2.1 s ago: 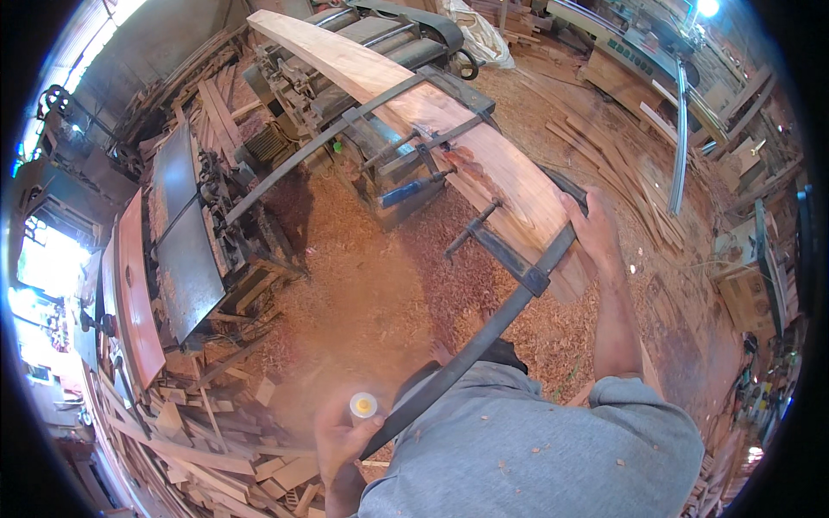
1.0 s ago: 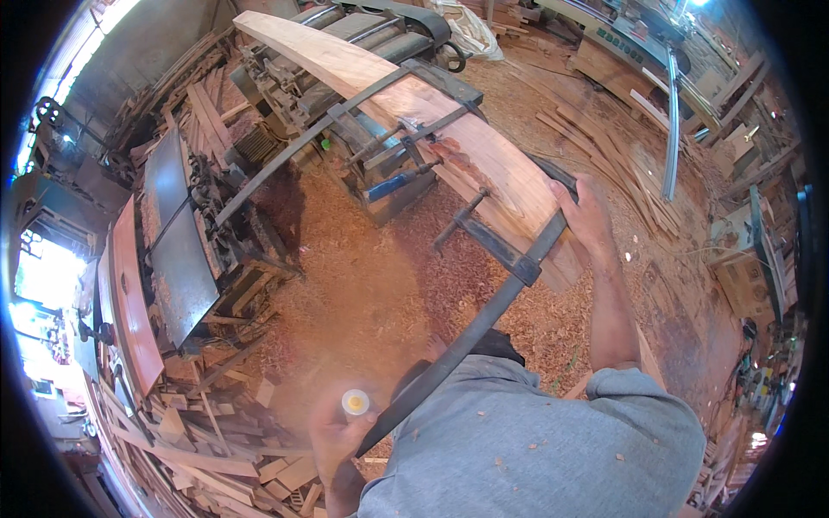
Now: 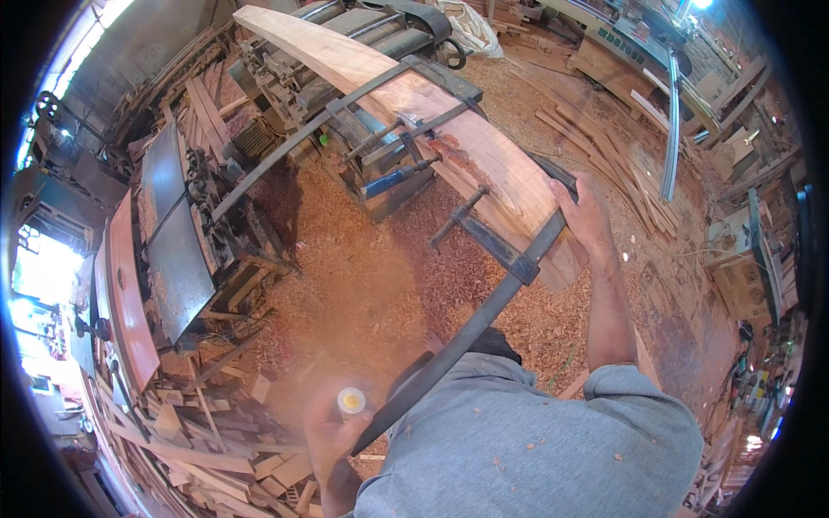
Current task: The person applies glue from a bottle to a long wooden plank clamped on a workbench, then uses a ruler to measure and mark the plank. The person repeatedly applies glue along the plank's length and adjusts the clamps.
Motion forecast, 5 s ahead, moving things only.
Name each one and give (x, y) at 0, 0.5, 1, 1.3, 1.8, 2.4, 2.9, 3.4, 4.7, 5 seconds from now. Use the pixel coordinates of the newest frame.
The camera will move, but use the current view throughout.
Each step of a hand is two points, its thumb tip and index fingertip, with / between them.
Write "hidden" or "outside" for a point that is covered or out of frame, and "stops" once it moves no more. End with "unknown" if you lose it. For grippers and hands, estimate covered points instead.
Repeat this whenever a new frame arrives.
white glue bottle with yellow nozzle: (351, 401) (351, 402) (351, 402) (350, 403) (351, 402) (353, 402) (352, 403) (353, 402) (266, 330) (200, 318)
long steel bar clamp: (491, 308) (490, 308) (490, 309) (490, 309) (490, 309) (490, 309) (490, 310) (492, 308) (501, 301) (506, 320)
right hand: (556, 182)/(570, 180) (556, 182)/(570, 180) (557, 182)/(570, 178) (557, 182)/(570, 178) (558, 182)/(570, 178) (559, 182)/(571, 177) (559, 182)/(571, 179) (560, 183)/(573, 177) (568, 171)/(581, 168) (617, 212)/(631, 207)

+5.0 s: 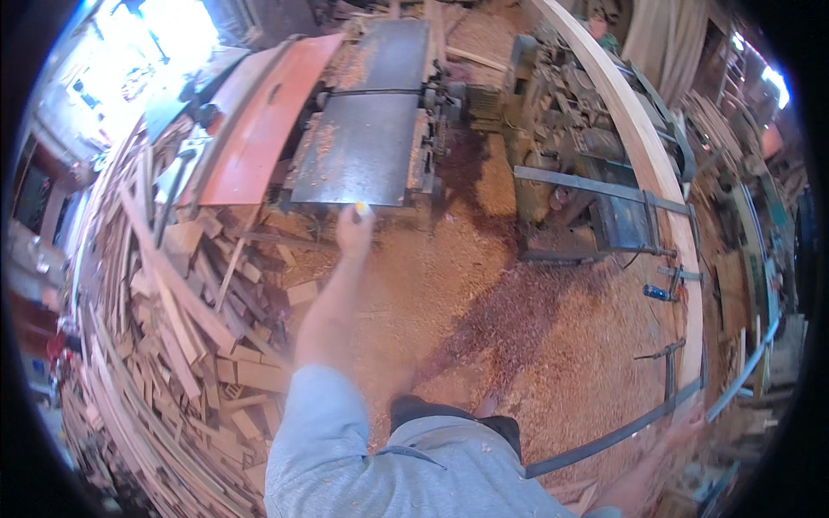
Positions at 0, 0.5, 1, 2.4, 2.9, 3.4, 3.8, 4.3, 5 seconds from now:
white glue bottle with yellow nozzle: (360, 211) (347, 182) (350, 189) stops
long steel bar clamp: (635, 429) (637, 412) stops
left hand: (374, 215)/(363, 207) (350, 190)/(332, 177) (410, 398)/(404, 399) (660, 441)/(657, 435) (663, 433)/(658, 426) (721, 384)/(717, 382) (714, 409)/(711, 410) (732, 401)/(728, 401) (727, 413)/(722, 416)
right hand: (696, 408)/(701, 411) (483, 517)/outside (534, 487)/(529, 492) (577, 511)/(571, 512) (666, 482)/(662, 485) (737, 417)/(735, 420) (761, 382)/(761, 382) (758, 380)/(757, 380) (755, 382)/(752, 383)

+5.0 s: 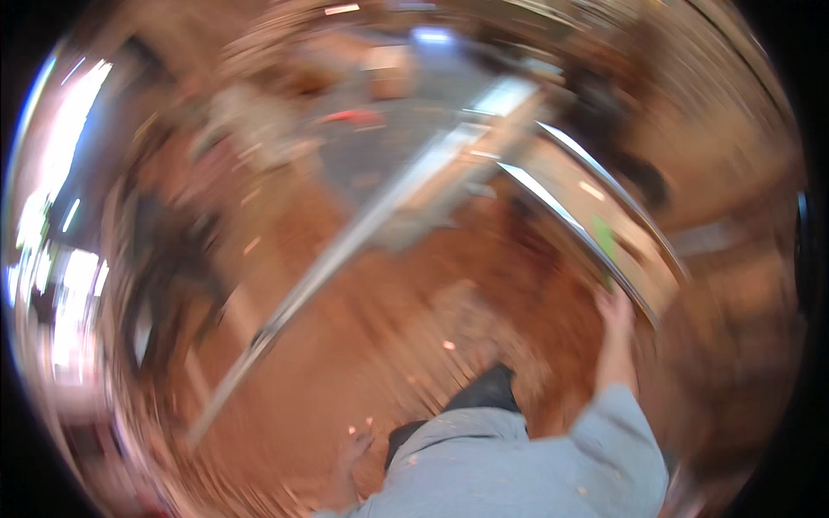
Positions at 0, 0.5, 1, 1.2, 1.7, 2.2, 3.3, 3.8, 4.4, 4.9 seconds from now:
green ruler: (605, 243) (398, 401) (231, 492) (217, 495) (162, 455) (132, 414) (134, 413) (132, 397) (145, 307) (132, 313)
left hand: (371, 433)/(371, 433) (350, 423)/(344, 413) (239, 489)/(235, 485) (224, 499)/(220, 495) (169, 464)/(168, 463) (136, 423)/(131, 416) (141, 424)/(135, 414) (142, 422)/(140, 413) (144, 426)/(145, 421) (125, 419)/(123, 417)
right hand: (612, 280)/(607, 281) (410, 388)/(416, 382) (230, 487)/(231, 482) (220, 486)/(223, 482) (164, 447)/(166, 445) (134, 409)/(136, 409) (138, 408)/(141, 408) (135, 396)/(137, 397) (153, 314)/(156, 314) (131, 364)/(137, 367)

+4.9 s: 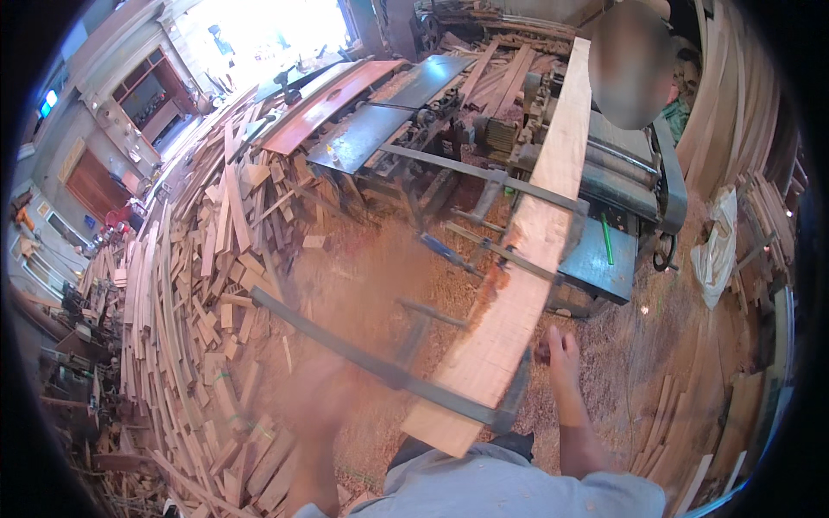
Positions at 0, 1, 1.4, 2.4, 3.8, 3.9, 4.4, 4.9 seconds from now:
long steel bar clamp: (392, 376) (373, 367) (374, 366) (387, 368) (367, 377) (363, 381) (367, 380) (377, 383)
left hand: (347, 383)/(338, 368) (421, 328)/(423, 301) (416, 307)/(423, 303) (412, 298)/(414, 325) (425, 320)/(417, 317) (423, 323)/(413, 323) (409, 317)/(414, 317) (398, 336)/(402, 336)
right hand: (552, 327)/(547, 340) (532, 373)/(543, 393) (526, 373)/(537, 395) (521, 372)/(531, 393) (528, 384)/(530, 401) (526, 389)/(527, 407) (518, 395)/(518, 405) (513, 392)/(513, 404)

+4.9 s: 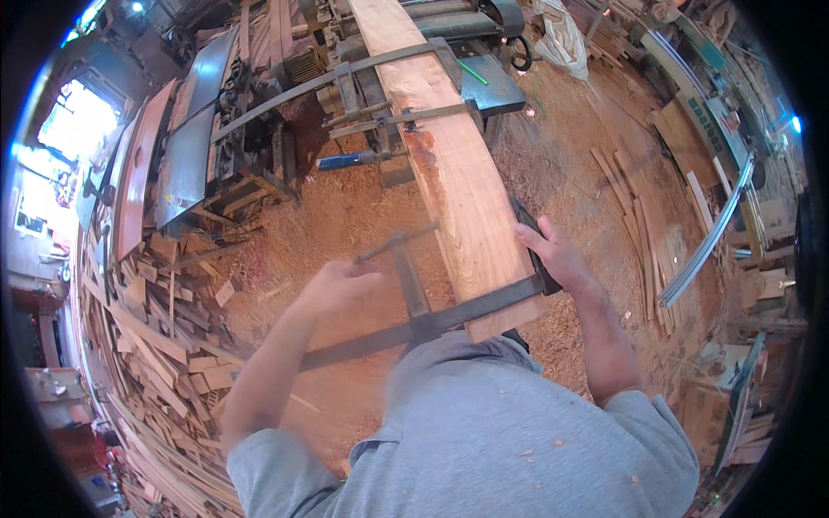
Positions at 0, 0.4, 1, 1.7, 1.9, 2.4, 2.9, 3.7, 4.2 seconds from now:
white glue bottle with yellow nozzle: (171, 205) (171, 205) (171, 205) (171, 205) (171, 205) (177, 204) (181, 204) (219, 217) (409, 247)
long steel bar clamp: (408, 332) (407, 331) (407, 332) (413, 332) (410, 338) (495, 379) (481, 386) (405, 341) (409, 325)
left hand: (378, 275)/(378, 275) (357, 247)/(378, 263) (370, 261)/(365, 243) (307, 268)/(299, 244) (234, 267)/(223, 253) (183, 210)/(176, 208) (192, 198)/(178, 202) (231, 243)/(230, 202) (409, 261)/(402, 232)
right hand: (521, 227)/(526, 239) (520, 228)/(529, 244) (519, 229)/(529, 243) (528, 231)/(536, 236) (531, 230)/(540, 227) (583, 224)/(612, 229) (578, 275)/(612, 304) (546, 265)/(558, 276) (531, 264)/(538, 268)

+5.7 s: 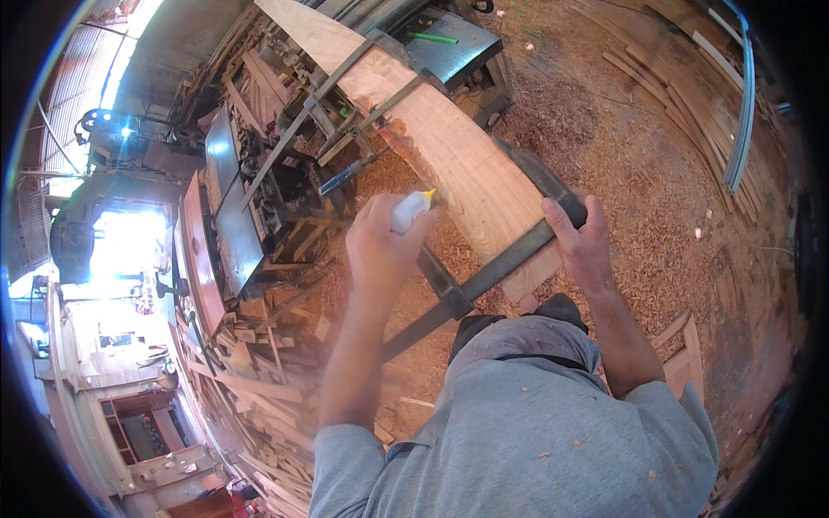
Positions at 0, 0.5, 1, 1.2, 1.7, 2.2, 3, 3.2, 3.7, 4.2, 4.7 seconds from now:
white glue bottle with yellow nozzle: (411, 210) (423, 226) (428, 237) (426, 237) (340, 156) (309, 114) (446, 146) (440, 155) stops
long steel bar clamp: (451, 306) (451, 306) (451, 307) (450, 307) (439, 311) (434, 312) (445, 306) stops
left hand: (427, 214)/(407, 204) (434, 230)/(415, 220) (439, 240)/(421, 230) (436, 240)/(419, 227) (356, 160)/(341, 152) (326, 116)/(320, 113) (452, 169)/(444, 138) (380, 146)/(364, 121) (336, 156)/(358, 165) (330, 164)/(333, 162) (335, 159)/(331, 151)
right hand: (549, 202)/(560, 204) (550, 202)/(559, 202) (550, 201)/(561, 202) (551, 201)/(562, 200) (555, 203)/(566, 199) (577, 207)/(589, 210) (585, 210)/(595, 214) (616, 170)/(609, 177) (382, 33)/(408, 29) (376, 39)/(401, 29) (385, 36)/(406, 30)

